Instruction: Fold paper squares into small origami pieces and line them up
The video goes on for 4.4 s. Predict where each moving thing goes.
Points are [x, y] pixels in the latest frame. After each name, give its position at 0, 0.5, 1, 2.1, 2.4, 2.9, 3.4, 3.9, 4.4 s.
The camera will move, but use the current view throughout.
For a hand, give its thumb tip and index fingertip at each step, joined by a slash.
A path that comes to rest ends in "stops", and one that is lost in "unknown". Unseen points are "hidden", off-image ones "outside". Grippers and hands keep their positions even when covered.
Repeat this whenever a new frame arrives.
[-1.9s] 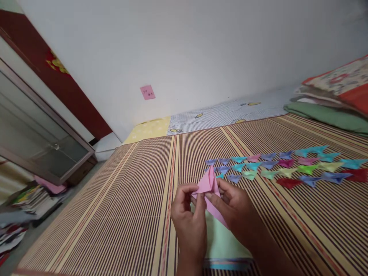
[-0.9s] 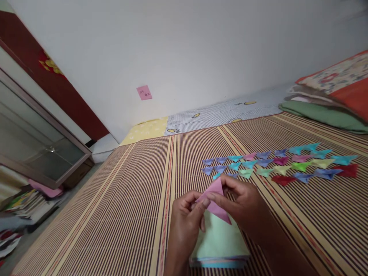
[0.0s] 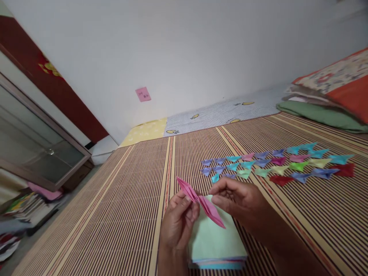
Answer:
pink origami paper: [200, 202] [200, 201] [207, 190] [202, 200] [201, 200] [206, 203] [220, 211] [221, 208] [206, 200]
left hand: [194, 196]/[193, 194] [191, 195]/[193, 198] [198, 192]/[194, 179] [201, 201]/[206, 187] [195, 202]/[203, 185] [202, 194]/[207, 195] [218, 205]/[222, 218] [217, 205]/[221, 220] [210, 199]/[210, 203]
right hand: [211, 195]/[212, 198] [206, 204]/[208, 207] [211, 191]/[212, 200] [211, 191]/[207, 185] [214, 183]/[208, 191] [211, 185]/[212, 199] [214, 187]/[216, 197] stops

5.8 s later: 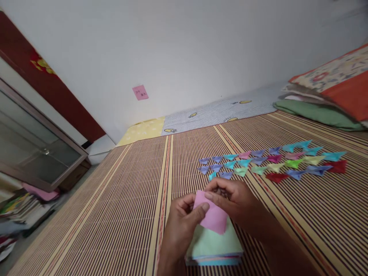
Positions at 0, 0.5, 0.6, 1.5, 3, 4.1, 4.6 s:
pink origami paper: [210, 212] [208, 198] [207, 202] [204, 203] [200, 195] [199, 195] [202, 196]
left hand: [211, 205]/[211, 209] [198, 201]/[199, 185] [202, 205]/[205, 193] [199, 201]/[202, 191] [196, 189]/[191, 198] [201, 191]/[191, 198] [205, 191]/[196, 201]
right hand: [205, 194]/[206, 201] [213, 184]/[219, 193] [211, 187]/[217, 196] [208, 189]/[214, 199] [207, 186]/[215, 198] [205, 186]/[213, 199] [205, 186]/[207, 194]

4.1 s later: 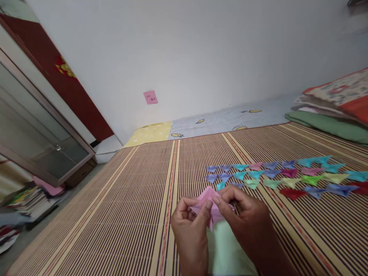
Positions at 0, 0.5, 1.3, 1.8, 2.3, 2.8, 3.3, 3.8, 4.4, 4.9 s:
pink origami paper: [209, 205] [213, 207] [217, 210] [219, 213] [218, 215] [216, 214] [210, 209] [219, 216] [215, 189] [213, 199]
left hand: [212, 201]/[200, 207] [216, 202]/[206, 211] [223, 206]/[210, 204] [216, 204]/[214, 210] [224, 211]/[219, 221] [217, 207]/[213, 215] [211, 203]/[210, 203] [224, 213]/[219, 225] [206, 199]/[202, 196] [216, 203]/[218, 192]
right hand: [216, 196]/[225, 211] [216, 196]/[218, 205] [219, 194]/[225, 204] [222, 195]/[226, 204] [217, 197]/[223, 207] [225, 186]/[218, 188] [214, 202]/[220, 213] [214, 207]/[216, 210] [226, 192]/[226, 199] [212, 200]/[210, 198]

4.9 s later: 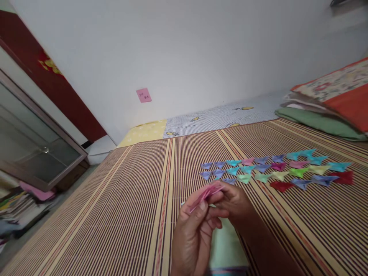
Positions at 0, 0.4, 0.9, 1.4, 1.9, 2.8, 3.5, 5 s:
pink origami paper: [206, 195] [206, 203] [209, 207] [207, 203] [211, 201] [210, 201] [210, 205] [205, 217]
left hand: [209, 199]/[211, 189] [208, 213]/[207, 194] [205, 204]/[210, 195] [204, 200]/[206, 193] [212, 198]/[218, 192] [218, 205]/[210, 187] [204, 197]/[203, 195] [206, 205]/[207, 217]
right hand: [205, 196]/[203, 195] [220, 202]/[210, 195] [217, 212]/[215, 219] [214, 203]/[214, 213] [216, 196]/[221, 207] [218, 195]/[222, 208] [217, 199]/[219, 209] [214, 209]/[215, 223]

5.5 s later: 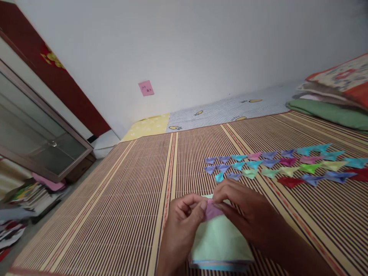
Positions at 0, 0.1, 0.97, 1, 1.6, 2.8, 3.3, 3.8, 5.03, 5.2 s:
left hand: [211, 201]/[215, 206] [210, 202]/[214, 207] [210, 198]/[209, 212] [210, 198]/[209, 212] [210, 198]/[210, 211] [212, 198]/[213, 211] [211, 198]/[212, 209] [214, 199]/[215, 209] [202, 195]/[203, 204] [210, 200]/[212, 209]
right hand: [217, 200]/[217, 210] [218, 200]/[218, 211] [213, 201]/[211, 206] [213, 201]/[210, 205] [212, 202]/[214, 207] [215, 201]/[224, 211] [215, 200]/[220, 204] [215, 198]/[221, 206] [216, 199]/[223, 213] [210, 203]/[214, 211]

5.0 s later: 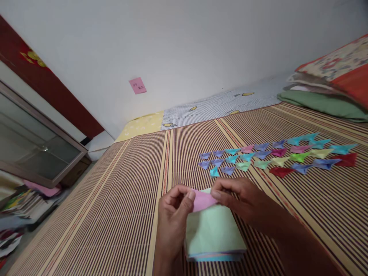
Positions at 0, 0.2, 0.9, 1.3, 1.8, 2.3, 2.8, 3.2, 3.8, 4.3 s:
pink origami paper: [202, 200] [206, 204] [204, 189] [203, 187] [204, 187] [208, 186] [207, 187] [203, 192] [209, 188] [204, 195]
left hand: [194, 191]/[196, 200] [202, 196]/[205, 204] [210, 194]/[197, 191] [206, 187]/[201, 195] [195, 188]/[204, 202] [191, 185]/[198, 202] [194, 185]/[205, 201] [212, 192]/[210, 203] [194, 184]/[209, 200] [213, 195]/[210, 204]
right hand: [208, 194]/[216, 207] [202, 198]/[207, 206] [206, 186]/[208, 191] [205, 183]/[205, 188] [205, 182]/[206, 188] [209, 179]/[210, 184] [208, 181]/[211, 189] [205, 187]/[211, 193] [210, 178]/[213, 188] [205, 186]/[207, 194]

